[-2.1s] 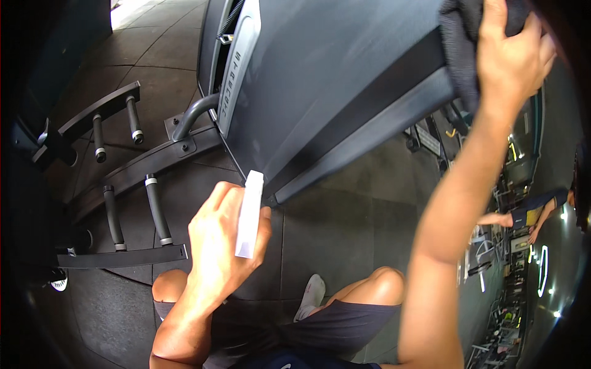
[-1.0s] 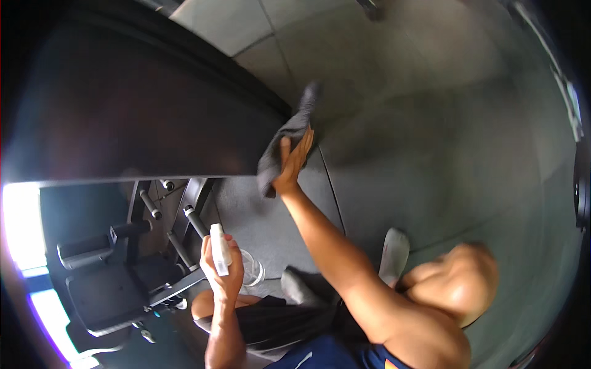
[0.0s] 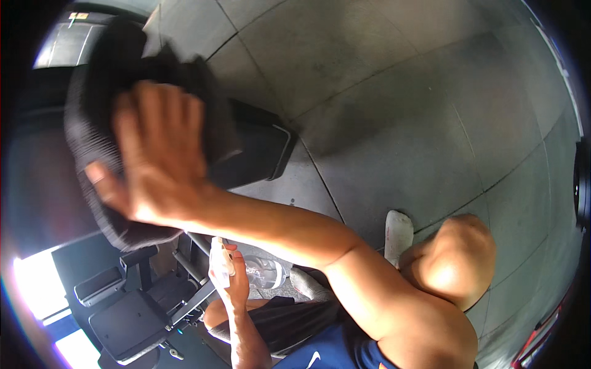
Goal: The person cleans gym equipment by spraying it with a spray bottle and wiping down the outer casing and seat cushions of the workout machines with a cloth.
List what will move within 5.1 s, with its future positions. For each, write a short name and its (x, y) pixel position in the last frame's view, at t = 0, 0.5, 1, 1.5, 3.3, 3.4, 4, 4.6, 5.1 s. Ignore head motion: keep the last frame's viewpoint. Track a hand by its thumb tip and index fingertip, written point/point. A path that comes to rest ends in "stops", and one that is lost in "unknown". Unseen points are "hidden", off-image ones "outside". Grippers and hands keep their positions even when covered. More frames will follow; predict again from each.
clear spray bottle with white trigger: (249, 270) (250, 270) (247, 271) (253, 270) (245, 289) (243, 288) hidden hidden hidden
dark gray cleaning cloth: (143, 134) (249, 152) (249, 139) (66, 124) hidden hidden hidden hidden hidden
left hand: (235, 254)/(232, 248) (236, 250)/(233, 247) (233, 254)/(231, 250) (233, 247)/(234, 244) (243, 277)/(239, 273) (241, 277)/(237, 273) (125, 352)/(110, 317) unknown
right hand: (119, 161)/(145, 97) (221, 155)/(250, 117) (233, 165)/(256, 118) (29, 212)/(38, 96) unknown

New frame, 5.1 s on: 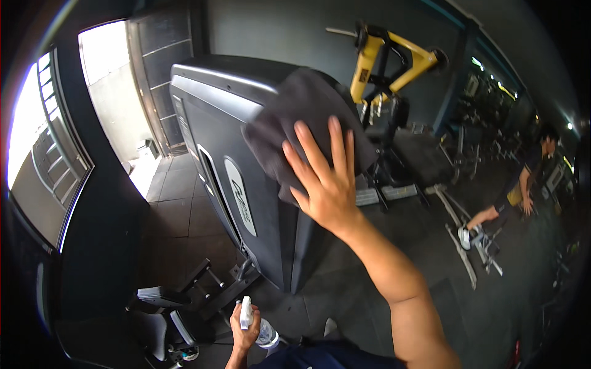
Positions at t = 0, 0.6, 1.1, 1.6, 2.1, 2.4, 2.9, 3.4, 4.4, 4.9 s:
clear spray bottle with white trigger: (260, 328) (261, 337) (292, 356) (284, 358) (287, 354) (297, 357) (290, 356) (331, 340) (356, 346) (352, 340)
dark gray cleaning cloth: (307, 132) (365, 207) (307, 198) (295, 176) (300, 216) (305, 249) (313, 241) (296, 251) (288, 286) (300, 296)
left hand: (257, 310)/(255, 310) (250, 319)/(248, 318) (269, 346)/(257, 343) (262, 341)/(253, 342) (271, 341)/(258, 340) (282, 340)/(275, 342) (273, 346)/(267, 346) (314, 326)/(301, 341) (340, 347)/(335, 354) (331, 338)/(325, 345)
right hand: (294, 186)/(288, 152) (379, 193)/(371, 190) (299, 203)/(293, 184) (319, 217)/(303, 189) (309, 241)/(306, 217) (302, 252)/(299, 247) (303, 241)/(303, 236) (291, 249)/(292, 252) (288, 279)/(290, 285) (298, 286)/(292, 291)

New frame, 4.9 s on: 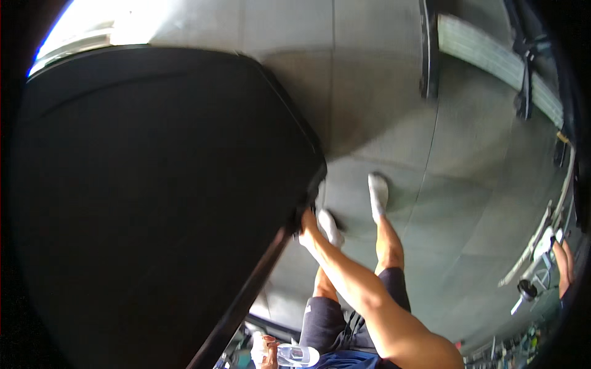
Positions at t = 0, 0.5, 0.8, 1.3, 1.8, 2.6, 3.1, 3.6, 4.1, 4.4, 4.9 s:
clear spray bottle with white trigger: (286, 354) (279, 347) (290, 352) outside outside outside outside (211, 354) (203, 352) stops
dark gray cleaning cloth: (300, 217) outside hidden (248, 343) outside outside outside (213, 352) (181, 337) (170, 341) (174, 335)
left hand: (270, 340)/(265, 336) (260, 339)/(256, 335) (273, 348)/(270, 345) outside outside outside outside (211, 354)/(206, 352) (200, 349)/(199, 349) stops
right hand: (303, 198)/(295, 199) outside unknown

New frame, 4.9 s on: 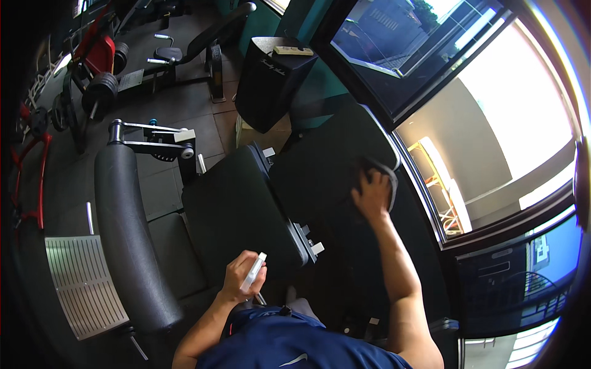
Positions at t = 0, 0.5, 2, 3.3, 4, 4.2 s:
clear spray bottle with white trigger: (251, 278) (323, 164) (266, 260) (278, 258) (274, 259) (268, 261)
dark gray cleaning cloth: (374, 184) (384, 175) (356, 145) (349, 126) (361, 104) (335, 111)
left hand: (264, 267)/(263, 264) (342, 141)/(335, 142) (276, 246)/(274, 245) (276, 242)/(270, 245) (269, 240)/(262, 244) (262, 240)/(255, 245)
right hand: (349, 191)/(355, 177) (387, 175)/(391, 164) (324, 181)/(325, 155) (349, 117)/(343, 106) (365, 102)/(351, 104) (349, 94)/(334, 95)

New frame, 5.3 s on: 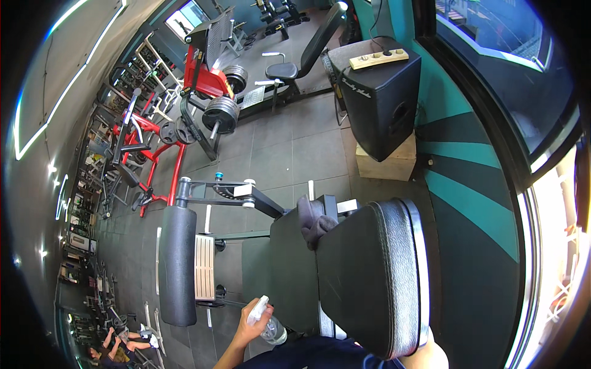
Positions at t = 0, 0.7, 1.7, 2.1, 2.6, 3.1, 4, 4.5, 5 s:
clear spray bottle with white trigger: (267, 324) (265, 334) (227, 339) (237, 342) (247, 340) (246, 337) (235, 340) (228, 349) (227, 351)
dark gray cleaning cloth: (314, 224) (411, 227) (385, 281) (357, 311) outside (391, 290) (329, 312) (156, 286) (180, 302)
left hand: (269, 311)/(268, 310) (264, 319)/(266, 319) (233, 334)/(233, 329) (242, 337)/(244, 332) (250, 332)/(253, 330) (250, 329)/(252, 328) (237, 331)/(237, 330) (228, 339)/(229, 338) (224, 341)/(224, 340)
right hand: (351, 168)/(326, 167) (378, 291)/(381, 246) (362, 285)/(401, 286) (362, 326)/(353, 313) outside (428, 301)/(415, 264) (328, 342)/(326, 332) (143, 300)/(137, 288) (180, 328)/(173, 321)

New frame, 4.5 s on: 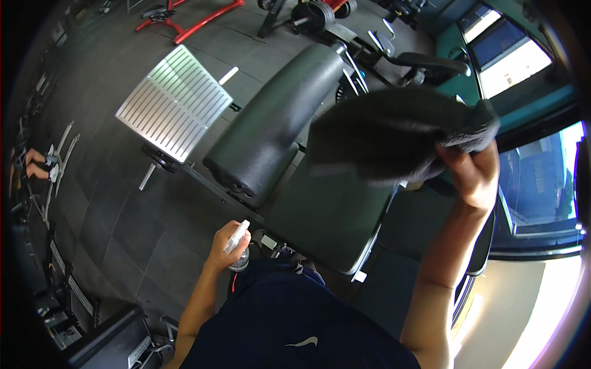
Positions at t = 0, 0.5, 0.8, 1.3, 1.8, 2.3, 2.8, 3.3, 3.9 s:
clear spray bottle with white trigger: (237, 252) (219, 252) (218, 250) (227, 243) (290, 245) (395, 239) (374, 238) (352, 236) (274, 245)
dark gray cleaning cloth: (402, 134) (261, 155) (268, 139) (294, 141) (454, 261) (477, 252) (470, 262) (422, 207) (396, 212)
left hand: (247, 237)/(247, 236) (224, 237)/(223, 234) (223, 234)/(223, 231) (231, 228)/(230, 228) (306, 241)/(305, 239) (420, 237)/(413, 234) (398, 235)/(393, 233) (367, 233)/(364, 230) (285, 242)/(284, 241)
right hand: (435, 150)/(430, 124) (267, 203)/(250, 182) (279, 115)/(292, 83) (323, 129)/(306, 132) (433, 260)/(454, 241) (456, 246)/(474, 230) (457, 260)/(473, 241) (408, 211)/(416, 194) (388, 219)/(397, 202)

